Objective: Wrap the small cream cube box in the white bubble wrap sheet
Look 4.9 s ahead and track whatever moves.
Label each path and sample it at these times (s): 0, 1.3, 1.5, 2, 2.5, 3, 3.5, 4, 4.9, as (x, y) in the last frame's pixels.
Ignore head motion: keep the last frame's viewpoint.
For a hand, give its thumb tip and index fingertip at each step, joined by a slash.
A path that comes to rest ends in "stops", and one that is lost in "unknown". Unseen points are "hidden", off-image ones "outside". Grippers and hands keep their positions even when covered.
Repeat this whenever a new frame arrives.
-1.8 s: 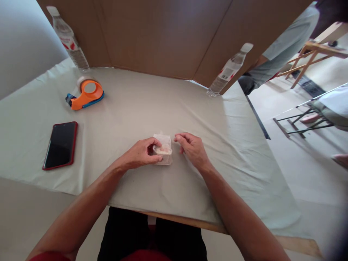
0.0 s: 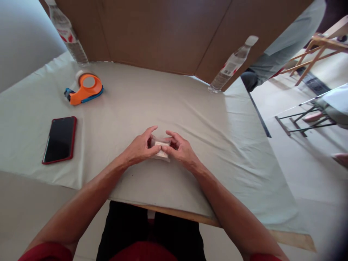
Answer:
left hand: (159, 147)/(157, 128) (160, 146)/(161, 145) (160, 146)/(159, 147) (157, 147)/(160, 147) (153, 145)/(158, 146) (152, 146)/(158, 146) (150, 140)/(154, 138) (149, 136)/(152, 136) (151, 137)/(153, 136)
right hand: (162, 146)/(163, 132) (162, 139)/(162, 144) (162, 141)/(162, 143) (163, 152)/(160, 147) (162, 155)/(158, 149) (164, 155)/(159, 148) (171, 141)/(168, 140) (164, 156)/(159, 144) (174, 140)/(171, 143)

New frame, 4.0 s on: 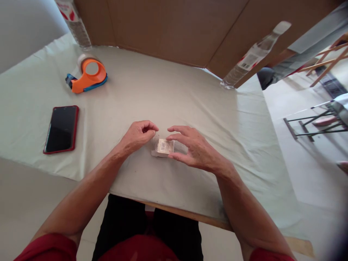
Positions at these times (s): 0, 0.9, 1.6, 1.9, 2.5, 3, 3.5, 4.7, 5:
white bubble wrap sheet: (164, 149) (164, 149) (163, 148) (164, 149) (166, 156) (163, 144) (167, 140) (167, 128) (166, 130)
left hand: (155, 133)/(158, 133) (157, 134)/(159, 132) (158, 141)/(162, 139) (159, 142)/(163, 138) (166, 147)/(170, 139) (161, 129)/(158, 137) (157, 123)/(155, 131) (146, 121)/(138, 109) (142, 120)/(138, 105)
right hand: (170, 154)/(166, 142) (182, 139)/(179, 142) (169, 140)/(167, 144) (171, 137)/(169, 141) (177, 124)/(176, 129) (173, 123)/(175, 128) (177, 124)/(174, 132) (189, 119)/(191, 116) (193, 119)/(195, 112)

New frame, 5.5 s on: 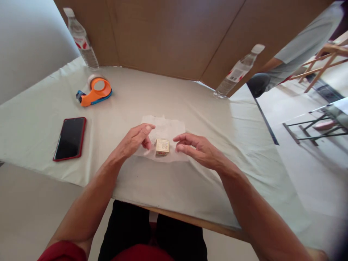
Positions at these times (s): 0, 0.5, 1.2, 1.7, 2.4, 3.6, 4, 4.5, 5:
small cream cube box: (163, 147) (163, 147) (215, 145) (215, 144) (215, 144) (163, 145) stops
white bubble wrap sheet: (163, 138) (159, 151) stops
left hand: (154, 128)/(156, 130) (150, 145)/(157, 126) (165, 167)/(165, 138) (163, 167)/(161, 135) (159, 158)/(157, 136) (149, 153)/(156, 133) (148, 153)/(156, 134) (147, 151)/(156, 134) (146, 150)/(155, 135)
right hand: (176, 149)/(172, 144) (165, 155)/(163, 140) (206, 148)/(210, 134) (168, 141)/(167, 131) (182, 142)/(181, 130) (164, 151)/(162, 138) (163, 152)/(161, 137) stops

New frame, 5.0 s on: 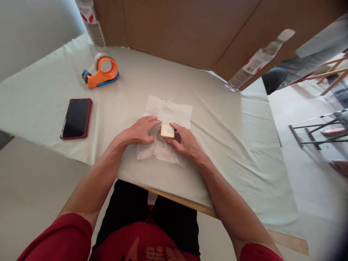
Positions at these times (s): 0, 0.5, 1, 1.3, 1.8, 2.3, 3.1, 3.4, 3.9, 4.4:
white bubble wrap sheet: (165, 131) (165, 131) (165, 130) (167, 130) (167, 126) (169, 122) stops
left hand: (150, 137)/(161, 123) (150, 130)/(163, 119) (155, 133)/(167, 122) (163, 144)/(166, 130) (165, 130)/(160, 133) (165, 131)/(160, 133) (165, 130)/(159, 132) (165, 131)/(159, 132) (164, 131)/(161, 131) (155, 127)/(155, 125)
right hand: (168, 140)/(167, 124) (173, 137)/(175, 128) (169, 157)/(167, 158) (174, 136)/(172, 139) (171, 128)/(172, 131) (171, 128)/(172, 131) (171, 128)/(172, 132) (177, 125)/(177, 127) (167, 136)/(162, 137) (161, 139)/(159, 135)

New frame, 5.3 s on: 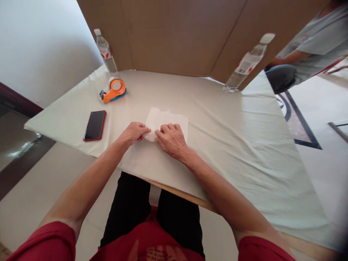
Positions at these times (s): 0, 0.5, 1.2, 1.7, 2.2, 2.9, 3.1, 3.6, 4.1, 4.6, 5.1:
white bubble wrap sheet: (165, 123) (169, 123) (172, 126) (172, 127) (173, 128) (171, 126) (169, 125) (167, 125) (170, 128) (170, 131) (171, 131)
left hand: (151, 131)/(147, 131) (157, 129)/(152, 129) (161, 134)/(163, 133) (162, 137)/(165, 136) (164, 136)/(167, 132) (164, 139)/(170, 136) (164, 139)/(171, 131) (167, 137)/(163, 136) (167, 138)/(164, 137) (167, 137)/(172, 131) (167, 138)/(172, 135)
right hand: (157, 137)/(158, 136) (157, 137)/(156, 127) (173, 131)/(168, 125) (183, 138)/(188, 134) (178, 133)/(184, 126) (170, 131)/(177, 121) (169, 133)/(174, 124) (170, 143)/(168, 126) (179, 128)/(174, 124) (173, 127)/(168, 126) (176, 120)/(180, 117)

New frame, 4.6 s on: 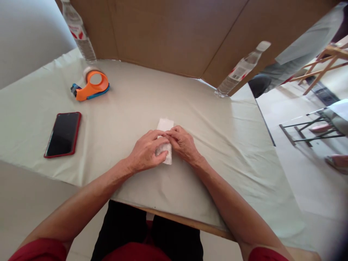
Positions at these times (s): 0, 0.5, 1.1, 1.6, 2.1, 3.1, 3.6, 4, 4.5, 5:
small cream cube box: (163, 150) (163, 150) (164, 150) (162, 149) (163, 149) (161, 143) (160, 145) stops
white bubble wrap sheet: (165, 141) (165, 139) (165, 139) (165, 139) (165, 148) (161, 141) (160, 144) stops
left hand: (163, 149)/(169, 142) (163, 150)/(168, 146) (163, 150)/(168, 146) (161, 147)/(160, 134) (165, 148)/(162, 139) (157, 149)/(160, 139) (159, 150)/(164, 138) unknown
right hand: (168, 136)/(162, 134) (170, 126)/(174, 122) (163, 126)/(168, 127) (165, 130)/(168, 132) (166, 146)/(162, 146) (164, 138)/(164, 136) (174, 133)/(173, 128) (159, 149)/(157, 139) (164, 145)/(163, 138) (163, 145)/(157, 138)

